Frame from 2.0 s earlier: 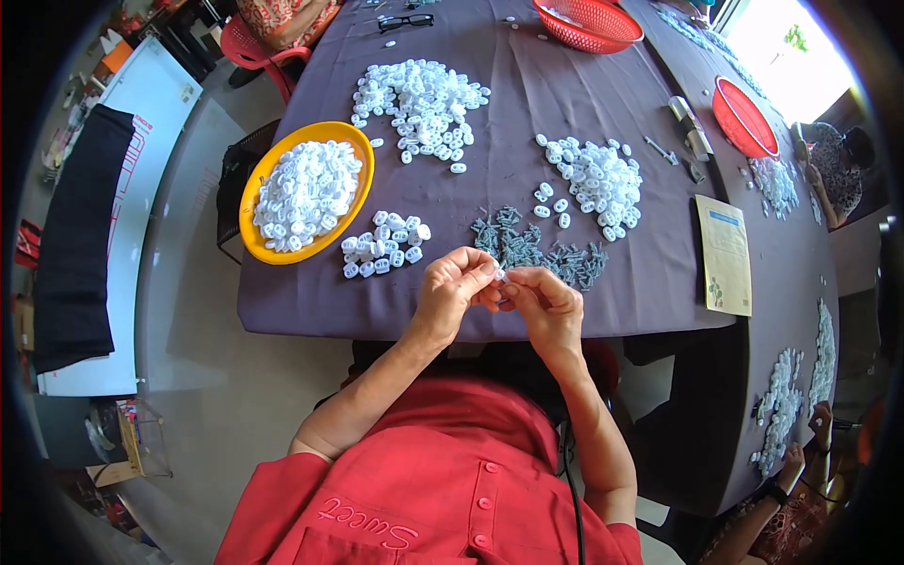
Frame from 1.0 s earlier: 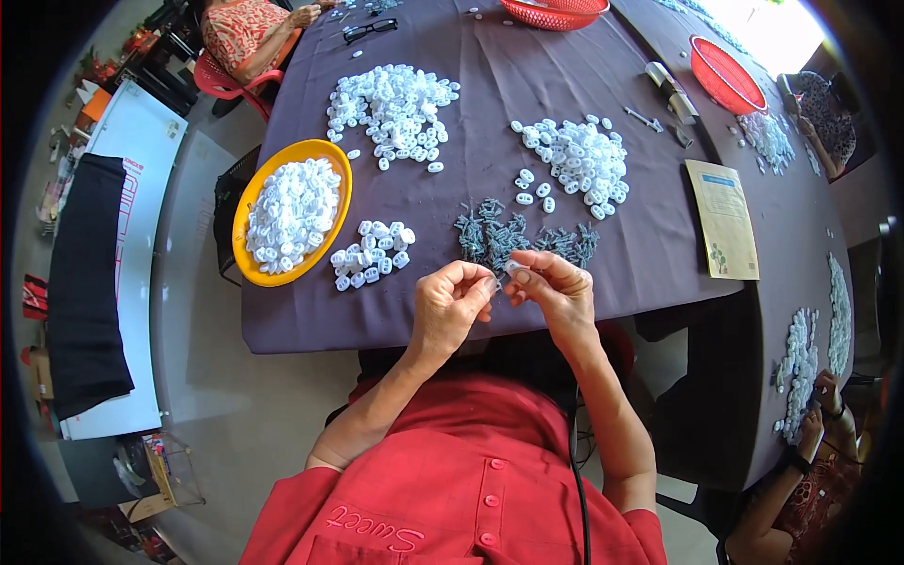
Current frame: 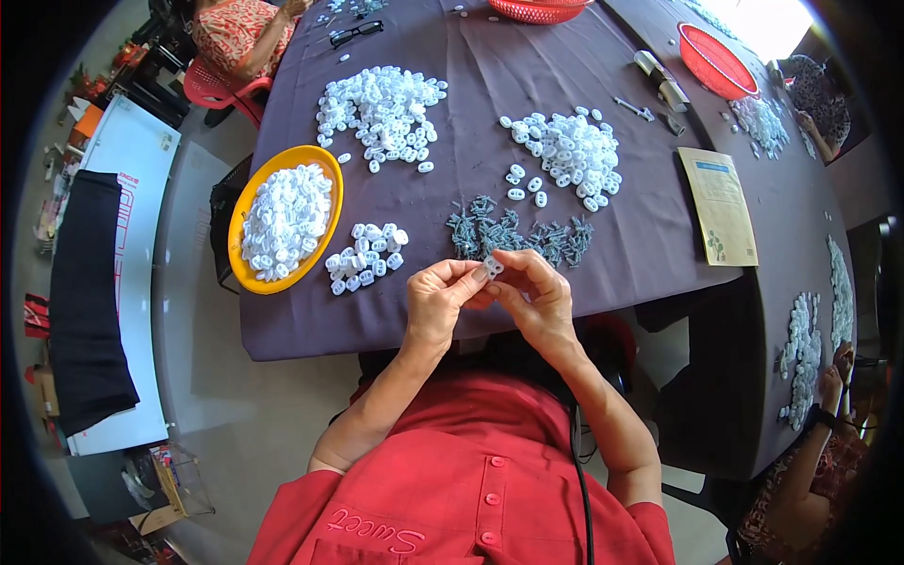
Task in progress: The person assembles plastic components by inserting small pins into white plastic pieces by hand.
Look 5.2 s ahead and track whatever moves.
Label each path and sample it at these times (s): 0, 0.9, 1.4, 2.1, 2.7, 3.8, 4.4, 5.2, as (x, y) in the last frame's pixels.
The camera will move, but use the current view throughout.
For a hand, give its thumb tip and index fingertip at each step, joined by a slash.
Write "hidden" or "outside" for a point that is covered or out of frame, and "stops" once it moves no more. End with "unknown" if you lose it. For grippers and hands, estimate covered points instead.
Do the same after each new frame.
white oval plastic piece: (492, 266) (503, 279) (500, 285) (499, 284) (495, 285) (494, 281) (494, 289) (492, 291)
left hand: (483, 267)/(485, 266) (492, 272)/(499, 275) (488, 270)/(499, 279) (487, 275)/(497, 281) (485, 275)/(495, 280) (485, 275)/(492, 285) stops
right hand: (492, 284)/(496, 256) (497, 289)/(497, 264) (495, 291)/(492, 267) (496, 293)/(493, 268) (490, 297)/(490, 269) (498, 293)/(496, 258) (486, 303)/(489, 275) (487, 302)/(489, 279)

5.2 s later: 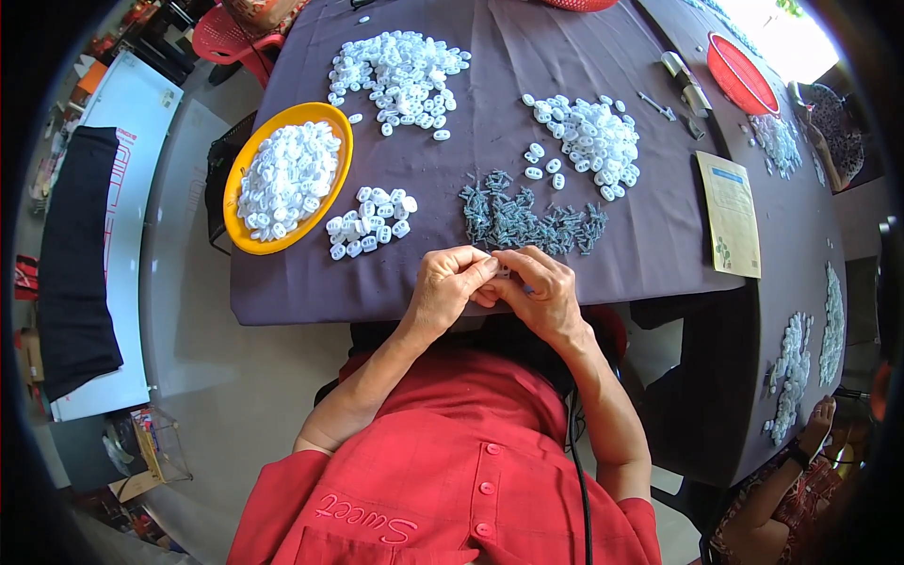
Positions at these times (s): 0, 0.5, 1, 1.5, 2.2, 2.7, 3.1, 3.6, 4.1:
left hand: (494, 258)/(502, 268) (492, 254)/(501, 266) (492, 253)/(499, 267) (489, 258)/(495, 267) (483, 255)/(492, 264) (481, 256)/(490, 267) (398, 235)/(388, 246) (406, 220)/(401, 208) (548, 205)/(543, 203)
right hand: (495, 281)/(500, 256) (497, 279)/(501, 256) (496, 276)/(500, 258) (495, 277)/(499, 259) (493, 280)/(496, 248) (497, 278)/(498, 250) (505, 269)/(504, 251) (521, 260)/(516, 250) (573, 226)/(573, 219)

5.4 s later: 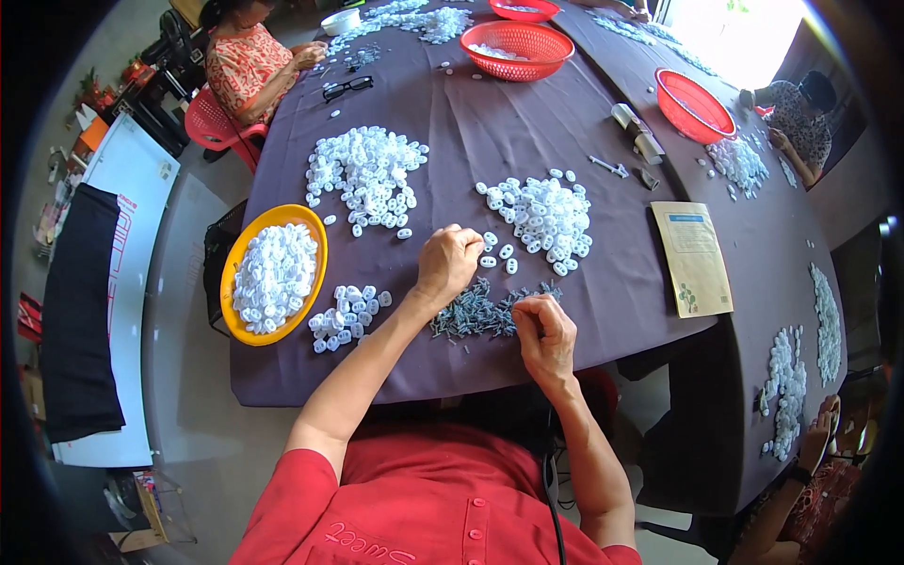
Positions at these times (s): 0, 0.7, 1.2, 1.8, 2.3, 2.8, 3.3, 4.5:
left hand: (481, 244)/(477, 240) (483, 274)/(486, 268) (483, 315)/(485, 311) (479, 323)/(485, 321) (479, 326)/(482, 327) (478, 326)/(482, 330) (478, 328)/(481, 333) (478, 326)/(479, 325)
right hand: (519, 312)/(523, 310) (519, 311)/(520, 308) (499, 321)/(498, 318) (501, 323)/(496, 320) (498, 327)/(491, 323) (498, 328)/(493, 329) (498, 332)/(493, 333) (488, 327)/(485, 331)

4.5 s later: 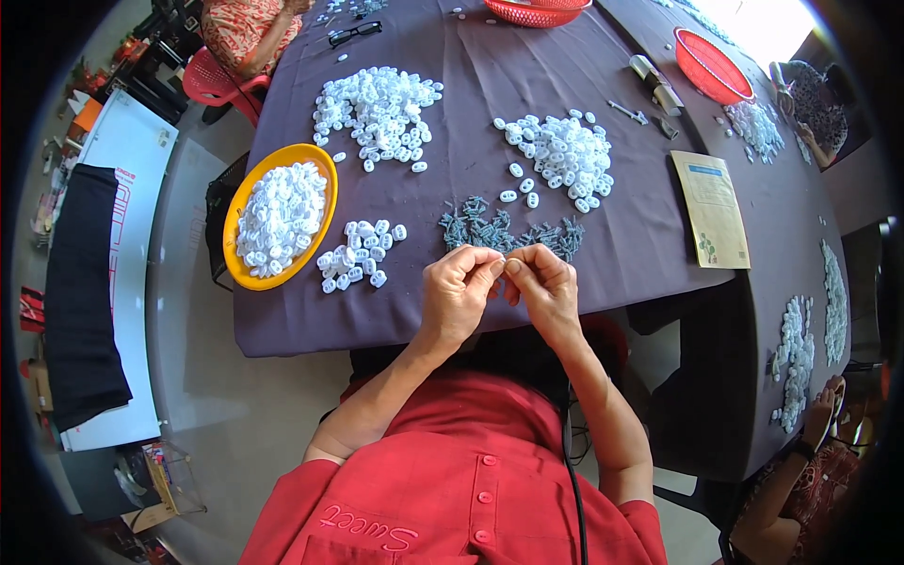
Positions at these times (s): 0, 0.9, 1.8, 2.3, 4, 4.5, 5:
white oval plastic piece: (533, 199) (533, 199) (516, 241) (506, 267) (505, 265) (503, 267) (498, 271)
left hand: (500, 259)/(501, 259) (489, 273)/(494, 272) (476, 270)/(481, 270) (484, 273)/(487, 273) (491, 274)/(493, 275) stops
right hand: (509, 262)/(506, 266) (503, 272)/(503, 274) (526, 201)/(534, 199) (514, 270)/(509, 256) (514, 268)/(510, 257) (511, 270)/(508, 260) (509, 274)/(507, 262)

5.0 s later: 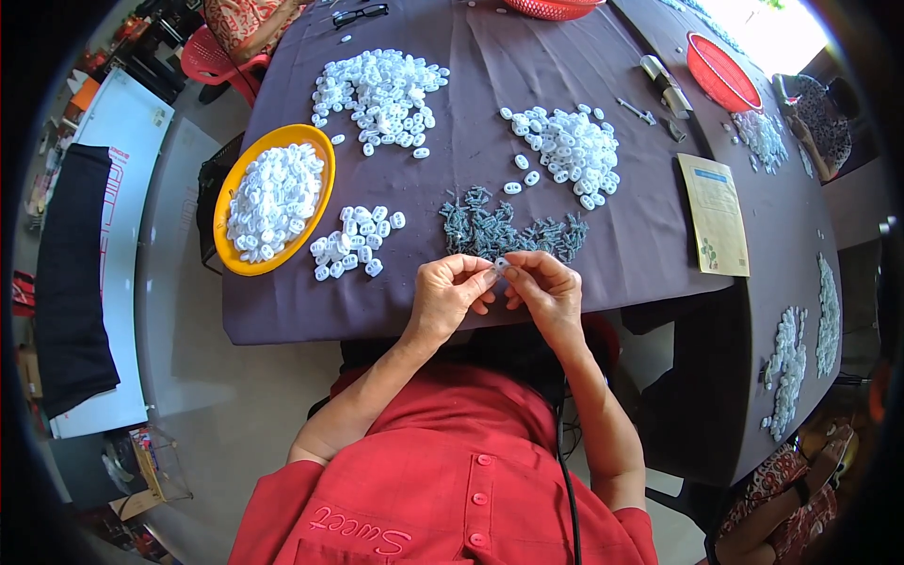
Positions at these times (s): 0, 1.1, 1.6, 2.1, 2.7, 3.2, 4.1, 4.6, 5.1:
right hand: (511, 269)/(509, 256) (507, 275)/(507, 256) (510, 283)/(516, 257) (504, 280)/(508, 260) (496, 283)/(503, 260) (496, 285)/(502, 261) (497, 287)/(499, 268) (495, 288)/(498, 271) (495, 285)/(498, 262)

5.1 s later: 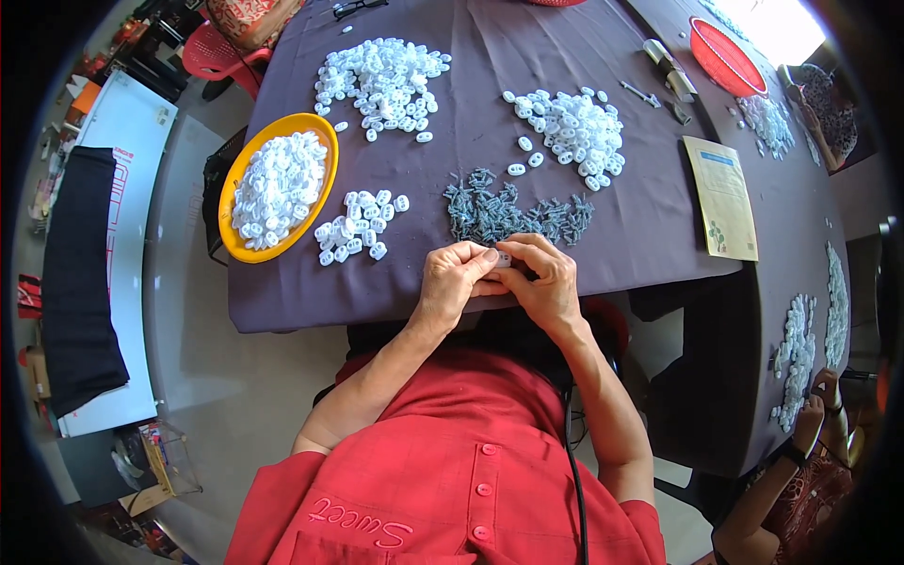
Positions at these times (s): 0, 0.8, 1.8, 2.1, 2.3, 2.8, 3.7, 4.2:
white oval plastic piece: (503, 260) (405, 236) hidden hidden hidden hidden hidden hidden
left hand: (490, 248)/(500, 257) (398, 231)/(402, 235) (412, 239)/(410, 235) (414, 239)/(411, 237) (413, 237)/(410, 235) (518, 204)/(519, 198) (518, 191)/(514, 201) (520, 191)/(518, 209)
right hand: (500, 267)/(503, 244) (524, 241)/(519, 233) (524, 188)/(528, 185) (535, 187)/(530, 186) (541, 192)/(528, 185) (530, 212)/(530, 200) (536, 199)/(538, 191) (532, 200)/(537, 189)

